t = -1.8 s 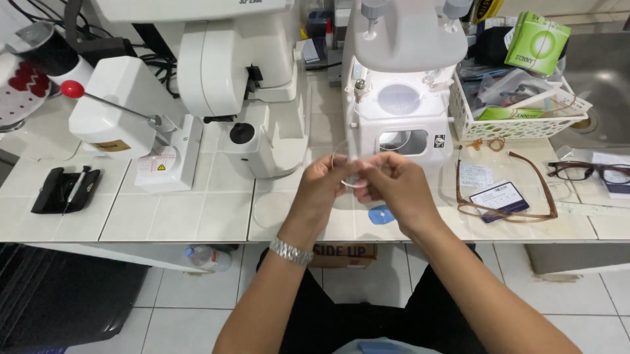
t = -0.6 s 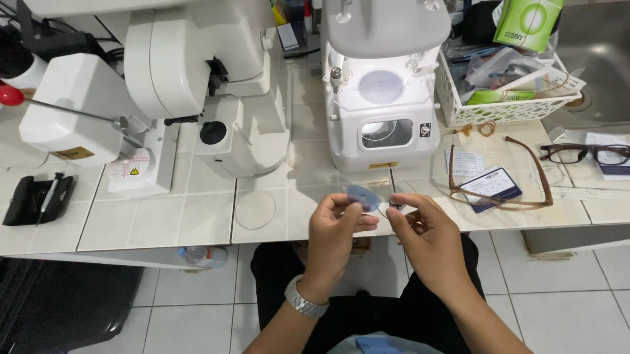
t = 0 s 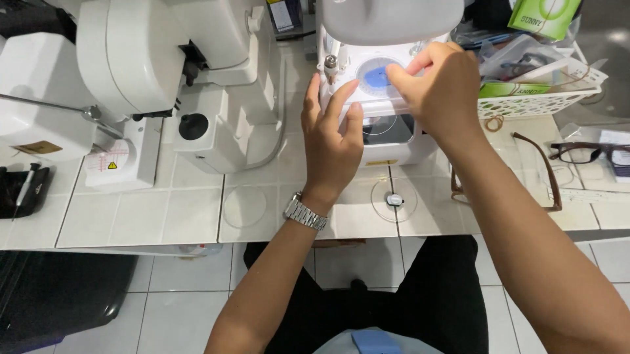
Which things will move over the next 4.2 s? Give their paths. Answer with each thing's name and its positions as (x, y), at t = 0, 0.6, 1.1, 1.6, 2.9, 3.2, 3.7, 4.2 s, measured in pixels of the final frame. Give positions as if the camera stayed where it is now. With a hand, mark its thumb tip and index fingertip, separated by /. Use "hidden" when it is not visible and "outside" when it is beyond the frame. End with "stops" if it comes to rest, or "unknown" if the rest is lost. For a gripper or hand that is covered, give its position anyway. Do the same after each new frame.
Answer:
blue lens template: (379, 77) (386, 72) (385, 73) (384, 72) (325, 197) stops
right hand: (393, 69)/(413, 80) (427, 90)/(408, 72) (425, 88)/(405, 75) (425, 88)/(406, 74) (445, 105)/(445, 100) (443, 101)/(442, 108) (445, 102)/(447, 93) (451, 92)/(440, 76)

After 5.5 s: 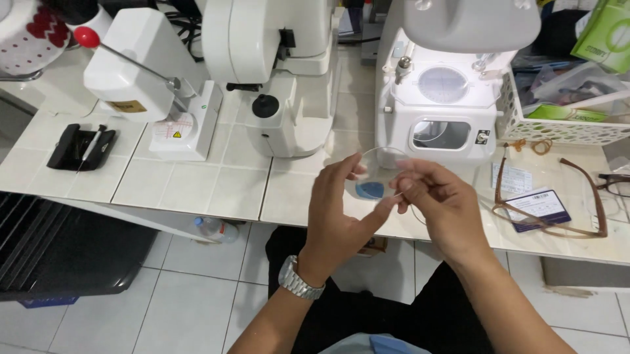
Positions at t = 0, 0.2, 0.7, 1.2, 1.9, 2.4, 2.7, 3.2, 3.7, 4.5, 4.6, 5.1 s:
round clear lens blank: (380, 174) (416, 183) (418, 193) (402, 199) (374, 195) (373, 194) (383, 194) (444, 85) (447, 86) (445, 81) stops
left hand: (396, 200)/(360, 155) (392, 179)/(395, 164) (389, 194)/(393, 190) (358, 199)/(365, 187) (340, 188)/(345, 174) (342, 187)/(346, 174) (337, 186)/(344, 171) (388, 149)/(394, 117) (411, 105)/(419, 85) stops
right hand: (403, 182)/(401, 165) (438, 183)/(438, 159) (401, 218)/(434, 168) (388, 217)/(415, 180) (368, 217)/(382, 179) (367, 217)/(380, 179) (375, 219)/(391, 175) (433, 108)/(462, 91) (485, 102)/(474, 83) (484, 102)/(470, 78) stops

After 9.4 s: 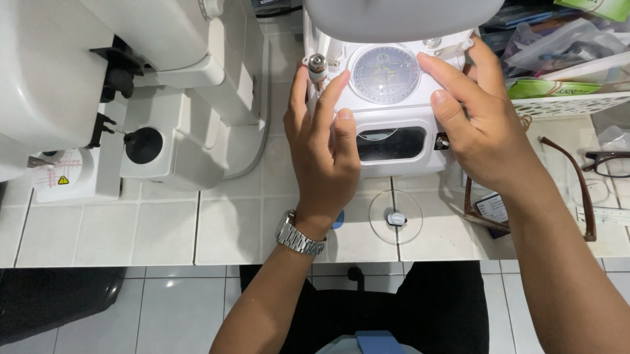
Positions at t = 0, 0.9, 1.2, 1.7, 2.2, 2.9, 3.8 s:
round clear lens blank: (384, 75) (385, 77) (386, 78) (384, 82) (386, 95) (389, 106) (388, 98)
left hand: (339, 116)/(347, 78) (341, 116)/(347, 79) (342, 119)/(348, 79) (340, 119)/(345, 76) (339, 119)/(342, 89) (340, 121)/(336, 81) (340, 125)/(345, 91)
right hand: (441, 94)/(424, 63) (440, 97)/(424, 63) (442, 96)/(423, 66) (445, 101)/(425, 78) (446, 101)/(424, 80) (454, 114)/(434, 120) (448, 97)/(424, 82)

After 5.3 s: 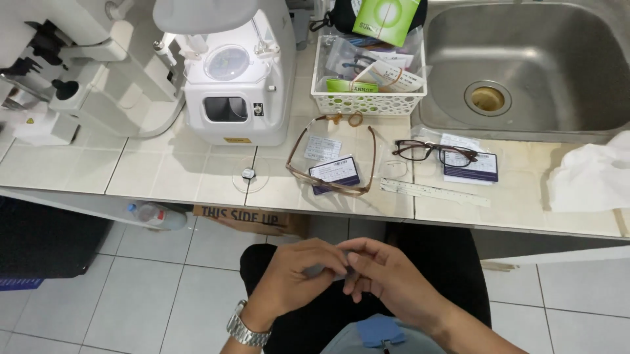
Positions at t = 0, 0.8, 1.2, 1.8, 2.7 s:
blue lens template: (321, 270) (289, 180) stops
dark-framed eyeglasses: (435, 152) (435, 151) (527, 165) (564, 179) (564, 179)
left hand: (339, 269)/(345, 272) (274, 179)/(275, 160) (414, 182)/(407, 167) (406, 177)/(395, 158) (462, 187)/(455, 167)
right hand: (349, 255)/(334, 251) (448, 153)/(453, 141) (552, 169)/(550, 165) (492, 175)/(489, 164) (466, 174)/(472, 149)

